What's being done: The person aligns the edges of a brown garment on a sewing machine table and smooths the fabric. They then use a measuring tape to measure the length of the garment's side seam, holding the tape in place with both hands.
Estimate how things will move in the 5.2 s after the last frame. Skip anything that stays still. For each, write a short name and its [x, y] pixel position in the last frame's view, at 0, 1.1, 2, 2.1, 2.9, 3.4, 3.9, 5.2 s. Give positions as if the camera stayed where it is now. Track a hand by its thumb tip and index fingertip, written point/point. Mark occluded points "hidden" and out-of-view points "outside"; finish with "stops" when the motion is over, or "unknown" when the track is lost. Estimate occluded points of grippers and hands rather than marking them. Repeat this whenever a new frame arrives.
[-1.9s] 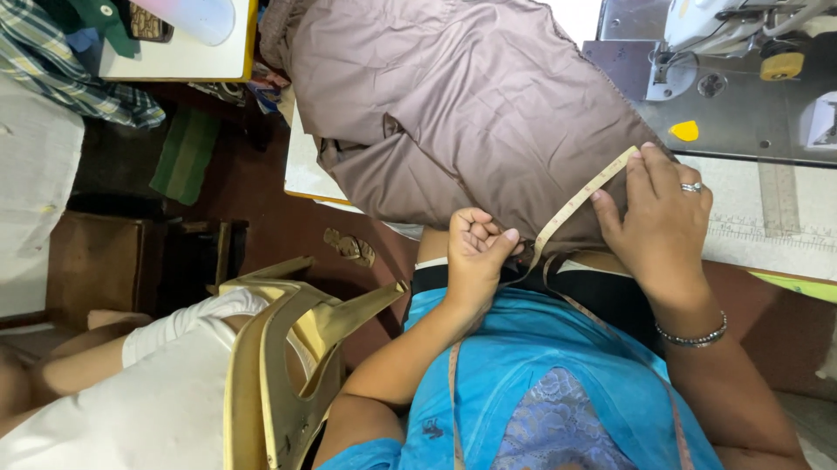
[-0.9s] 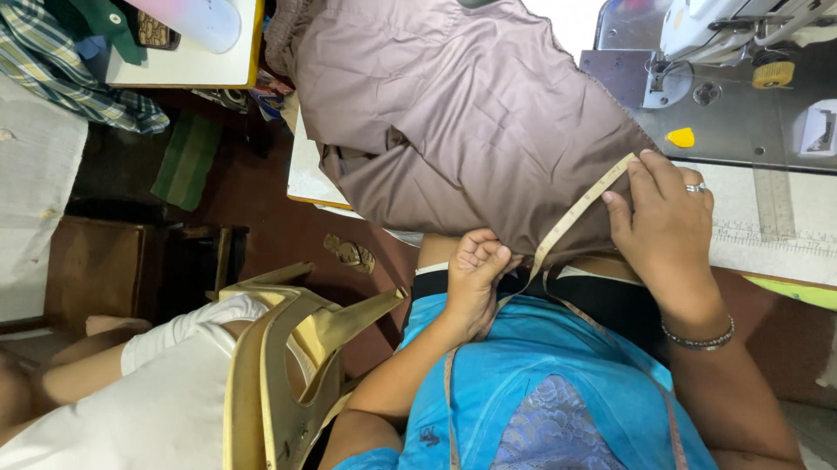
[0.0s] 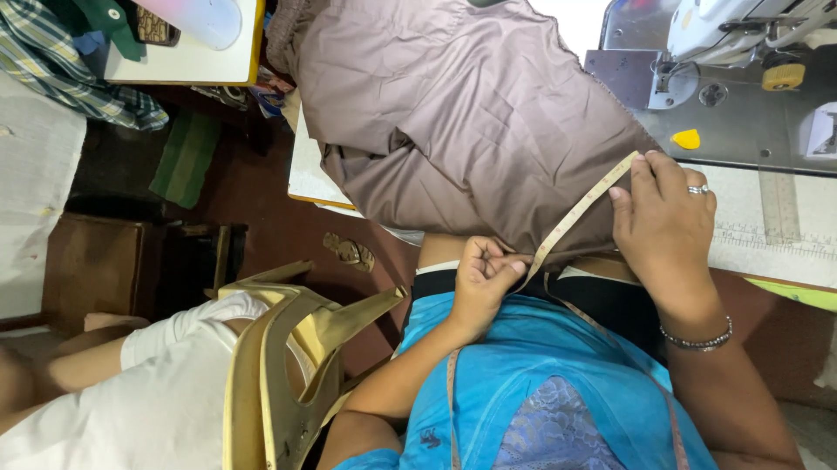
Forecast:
beige measuring tape: [558, 230] [552, 236] [554, 241] [553, 240] [557, 236] [555, 235] [544, 224] [529, 223]
left hand: [519, 265]/[499, 258] [510, 245]/[501, 237] [507, 247]/[491, 245] [507, 248]/[491, 244] [514, 252]/[496, 236] [535, 286]/[526, 258] [523, 249]/[527, 241] [520, 263]/[518, 254]
right hand: [618, 191]/[637, 160] [662, 167]/[680, 156] [639, 190]/[629, 170] [638, 191]/[625, 177] [648, 170]/[656, 177] [648, 170]/[659, 173] [559, 277]/[559, 258] [615, 229]/[624, 191]

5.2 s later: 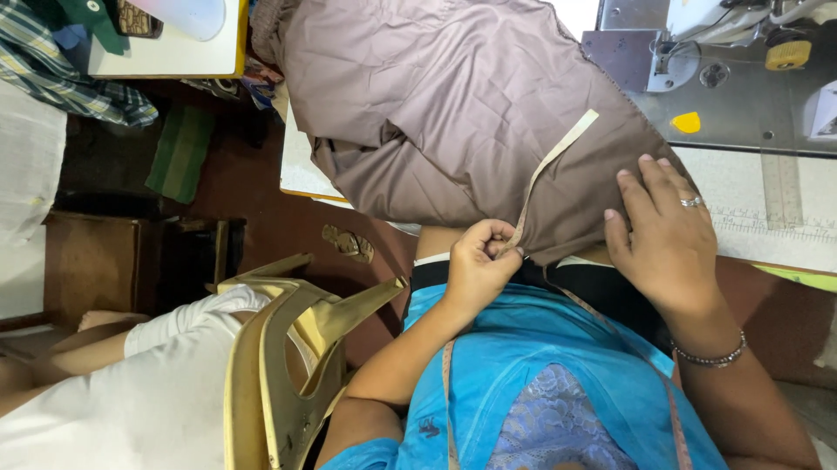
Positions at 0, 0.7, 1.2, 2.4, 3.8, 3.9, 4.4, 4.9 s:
beige measuring tape: [526, 209] [534, 216] [545, 219] [547, 229] [572, 231] [564, 224] stops
left hand: [517, 249]/[515, 241] [513, 248]/[519, 243] [520, 250]/[523, 253] [518, 261]/[524, 259] [513, 248]/[515, 254] [513, 250]/[515, 255] [524, 260]/[504, 244] [522, 238]/[511, 250]
right hand: [614, 213]/[623, 173] [592, 150]/[592, 146] [601, 150]/[577, 134] [603, 198]/[573, 172] [656, 168]/[663, 172] [667, 163]/[666, 168] [661, 178]/[656, 161] [645, 186]/[659, 157]

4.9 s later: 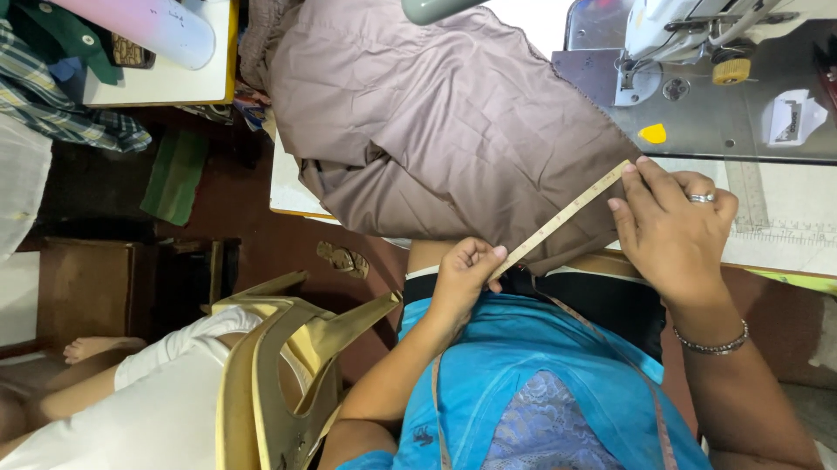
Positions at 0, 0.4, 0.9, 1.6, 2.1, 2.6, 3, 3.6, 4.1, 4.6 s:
left hand: [504, 250]/[495, 261] [497, 253]/[488, 268] [499, 254]/[491, 266] [503, 248]/[489, 271] [492, 253]/[480, 272] [493, 251]/[483, 269] [498, 262]/[492, 268] [494, 261]/[490, 269] stops
right hand: [617, 196]/[628, 169] [618, 200]/[633, 169] [643, 167]/[639, 150] [638, 143]/[654, 151] [639, 142]/[660, 154] [627, 178]/[625, 181] [620, 177]/[630, 163] [622, 200]/[614, 177] stops

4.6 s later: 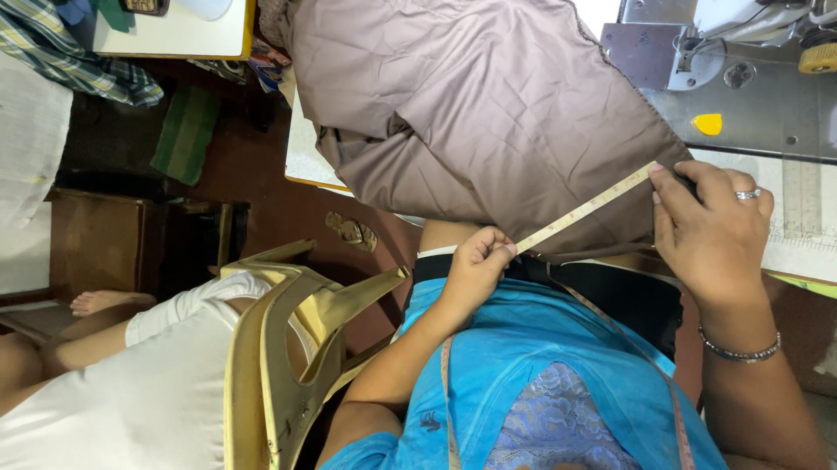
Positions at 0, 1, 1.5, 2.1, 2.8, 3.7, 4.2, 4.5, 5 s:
left hand: [513, 247]/[511, 254] [527, 263]/[517, 263] [532, 267]/[519, 250] [531, 250]/[513, 235] [548, 248]/[508, 231] [524, 262]/[490, 210] [525, 260]/[517, 273] [523, 258]/[507, 247] [523, 269]/[520, 250]

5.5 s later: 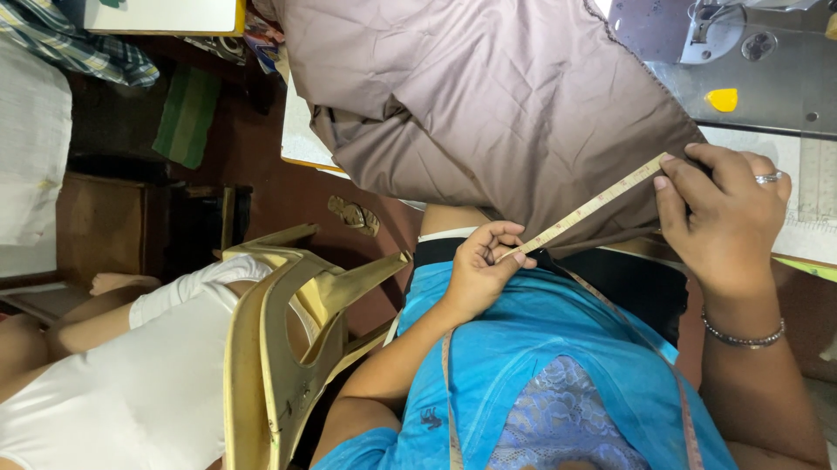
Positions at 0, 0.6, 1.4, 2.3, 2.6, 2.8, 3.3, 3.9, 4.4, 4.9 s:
left hand: [524, 254]/[522, 230] [524, 251]/[523, 236] [524, 249]/[523, 241] [527, 251]/[529, 247] [525, 256]/[526, 254] [525, 252]/[524, 250] [529, 251]/[524, 247] [528, 246]/[522, 240] [525, 246]/[526, 231] [525, 246]/[524, 229]
right hand: [665, 175]/[663, 165] [672, 172]/[664, 162] [679, 173]/[670, 164] [680, 190]/[680, 175] [680, 200]/[681, 184] [679, 198]/[679, 183] [679, 195]/[684, 177] [688, 186]/[679, 168] [682, 184]/[672, 168] [683, 178]/[675, 171]

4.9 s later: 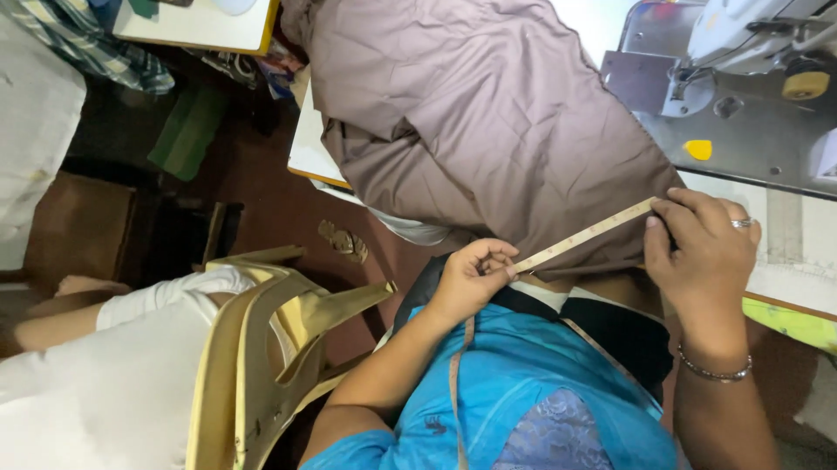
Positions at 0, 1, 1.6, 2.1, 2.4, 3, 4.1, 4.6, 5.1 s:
left hand: [516, 269]/[516, 253] [514, 271]/[517, 251] [515, 269]/[519, 251] [515, 270]/[518, 251] [512, 269]/[516, 250] [519, 266]/[518, 260] [521, 263]/[492, 245] [522, 274]/[520, 262] [522, 274]/[520, 260]

